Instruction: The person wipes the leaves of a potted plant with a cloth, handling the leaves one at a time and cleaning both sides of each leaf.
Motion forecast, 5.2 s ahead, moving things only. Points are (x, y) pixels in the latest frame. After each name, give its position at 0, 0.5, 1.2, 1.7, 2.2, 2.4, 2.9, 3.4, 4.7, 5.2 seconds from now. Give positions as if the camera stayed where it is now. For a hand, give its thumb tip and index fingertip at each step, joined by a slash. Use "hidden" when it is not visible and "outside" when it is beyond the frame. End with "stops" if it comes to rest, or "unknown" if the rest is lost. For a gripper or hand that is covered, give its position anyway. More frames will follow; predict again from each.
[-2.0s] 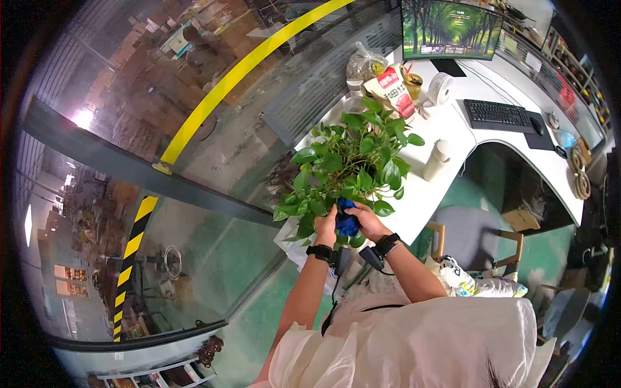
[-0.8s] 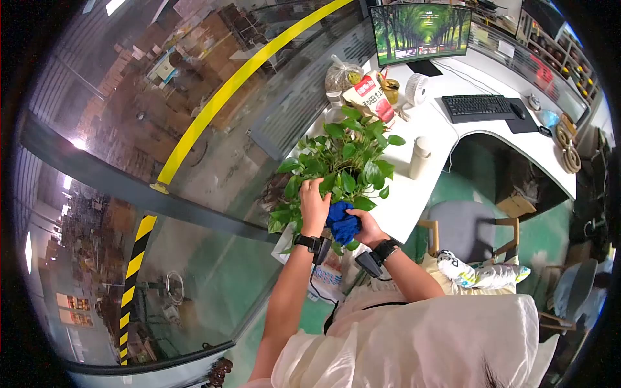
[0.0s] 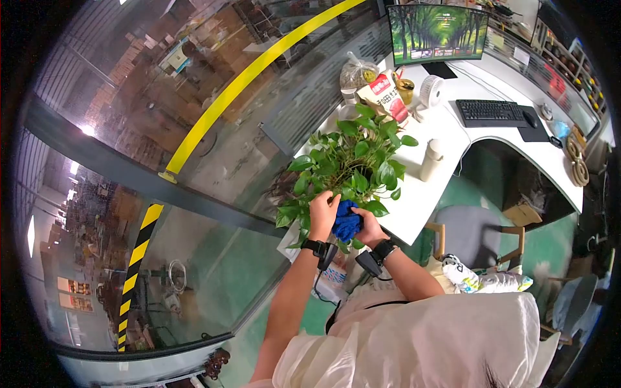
blue cloth: (346, 221) (352, 216) (357, 226) (352, 231) (360, 227) (356, 217) (338, 209) (344, 221) (410, 241) (401, 235)
left hand: (339, 197)/(332, 200) (353, 221)/(349, 207) (351, 209)/(347, 201) (344, 207)/(337, 205) (342, 213)/(334, 208) (341, 214)/(333, 209) (334, 213)/(337, 207) (329, 208)/(335, 210) (298, 251)/(302, 251) (292, 249)/(297, 249)
right hand: (352, 208)/(345, 209) (354, 209)/(348, 209) (358, 215)/(351, 215) (351, 226)/(347, 222) (359, 225)/(356, 222) (356, 217)/(354, 214) (341, 221)/(339, 205) (349, 237)/(343, 221) (423, 241)/(420, 237) (413, 233)/(409, 227)

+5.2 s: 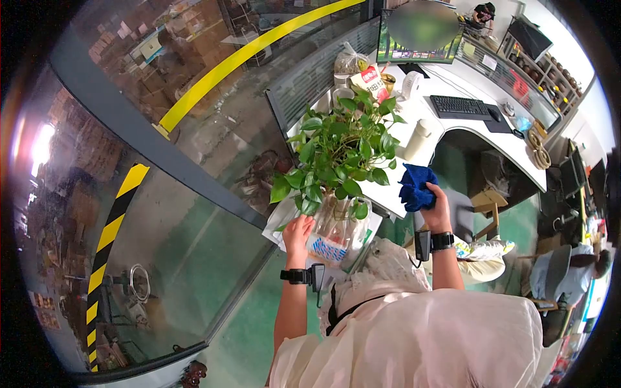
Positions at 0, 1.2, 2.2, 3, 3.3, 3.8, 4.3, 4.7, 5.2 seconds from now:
blue cloth: (417, 187) (392, 148) (398, 153) (395, 159) (394, 160) (395, 156) (402, 130) (386, 149) (392, 150)
left hand: (302, 216)/(305, 217) (372, 155)/(355, 154) (377, 147)/(370, 154) (397, 156)/(383, 150) (392, 153)/(381, 149) (376, 149)/(372, 152) (379, 166)/(372, 156) (382, 171)/(383, 164) (386, 161)/(380, 153)
right hand: (429, 183)/(423, 180) (394, 142)/(387, 144) (399, 146)/(391, 149) (389, 154)/(386, 155) (389, 155)/(387, 154) (396, 151)/(386, 150) (408, 129)/(397, 125) (391, 149)/(382, 149) (397, 149)/(390, 153)

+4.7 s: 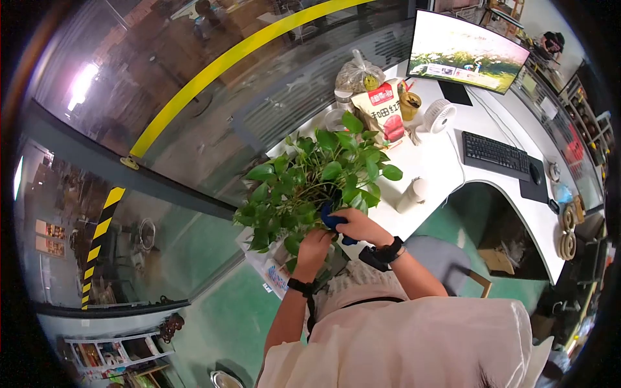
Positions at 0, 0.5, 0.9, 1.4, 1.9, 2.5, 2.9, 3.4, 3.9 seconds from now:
blue cloth: (335, 222) (339, 228) (347, 215) (308, 193) (305, 206) (309, 218) (312, 218) (317, 223) (325, 222)
left hand: (328, 242)/(330, 235) (334, 234)/(325, 225) (323, 235)/(315, 225) (282, 194)/(280, 175) (296, 210)/(295, 194) (298, 213)/(290, 194) (292, 208)/(284, 202) (295, 200)/(290, 186) (289, 205)/(285, 203)
right hand: (339, 227)/(332, 220) (344, 231)/(337, 229) (357, 211)/(346, 202) (316, 185)/(307, 181) (309, 199)/(300, 195) (303, 208)/(298, 202) (305, 210)/(302, 207) (311, 217)/(304, 210) (332, 219)/(322, 209)

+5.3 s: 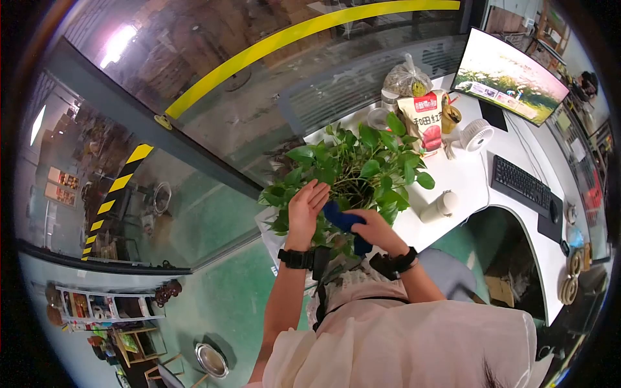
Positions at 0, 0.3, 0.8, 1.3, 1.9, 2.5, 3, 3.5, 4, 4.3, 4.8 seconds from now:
blue cloth: (345, 223) (368, 198) (334, 180) (344, 190) (342, 198) (362, 167) (341, 171) (335, 171) (337, 181) (342, 197) (413, 183)
left hand: (308, 186)/(317, 181) (292, 184)/(300, 184) (298, 154)/(300, 160) (335, 184)/(334, 167) (322, 170)/(327, 172) (324, 171)/(322, 167) (333, 177)/(320, 171) (324, 177)/(320, 158) (328, 175)/(325, 157) (330, 169)/(325, 158) (325, 170)/(321, 167)
right hand: (354, 228)/(345, 214) (379, 196)/(369, 186) (339, 169)/(334, 168) (344, 179)/(340, 176) (343, 194)/(334, 186) (369, 169)/(360, 154) (341, 172)/(333, 168) (347, 181)/(331, 172) (353, 195)/(333, 180) (353, 203)/(338, 192) (428, 189)/(417, 170)

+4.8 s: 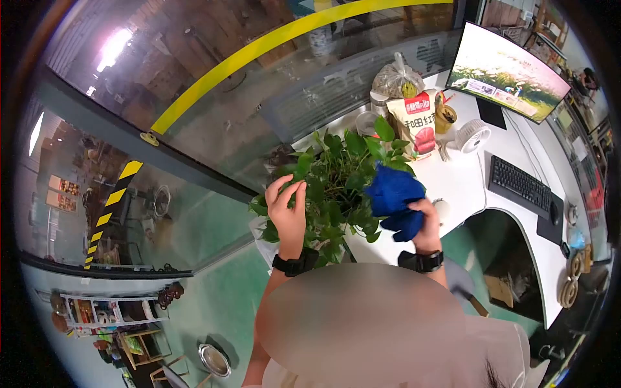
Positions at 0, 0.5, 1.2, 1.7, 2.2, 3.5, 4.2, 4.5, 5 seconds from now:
blue cloth: (396, 199) (438, 212) (416, 252) (414, 274) (418, 257) (393, 227) (365, 214) (371, 215) (378, 238)
left hand: (303, 187)/(299, 184) (359, 201)/(357, 196) (332, 253)/(333, 243) (347, 272)/(354, 261) (400, 255)/(399, 225) (367, 218)/(362, 212) (358, 215)/(362, 210) (352, 213)/(362, 207) (360, 208)/(363, 205)
right hand: (412, 205)/(402, 184) (452, 219)/(443, 204) (427, 261)/(423, 240) (422, 283)/(422, 261) (424, 265)/(422, 249) (401, 238)/(392, 224) (370, 225)/(360, 205) (377, 232)/(363, 213) (393, 246)/(379, 233)

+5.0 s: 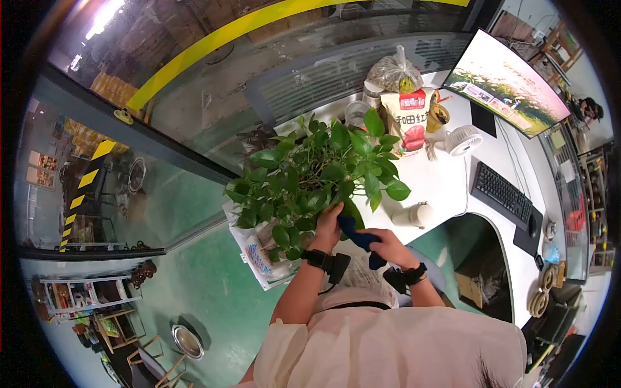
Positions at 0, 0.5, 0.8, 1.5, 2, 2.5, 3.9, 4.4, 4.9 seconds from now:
blue cloth: (359, 238) (374, 222) (360, 221) (366, 225) (371, 230) (387, 240) (390, 235) (396, 236) (407, 227)
left hand: (342, 204)/(344, 201) (343, 206)/(345, 203) (352, 211)/(338, 203) (359, 219)/(355, 199) (361, 218)/(358, 200) (361, 211)/(354, 191) (366, 224)/(386, 210) (364, 227)/(376, 209) (368, 214)/(360, 212)
right hand: (374, 247)/(360, 233) (383, 223)/(375, 216) (362, 215)/(353, 207) (367, 220)/(362, 215) (374, 226)/(364, 217) (399, 247)/(386, 226) (400, 227)/(387, 217) (410, 236)/(395, 222) (414, 233)/(408, 216)

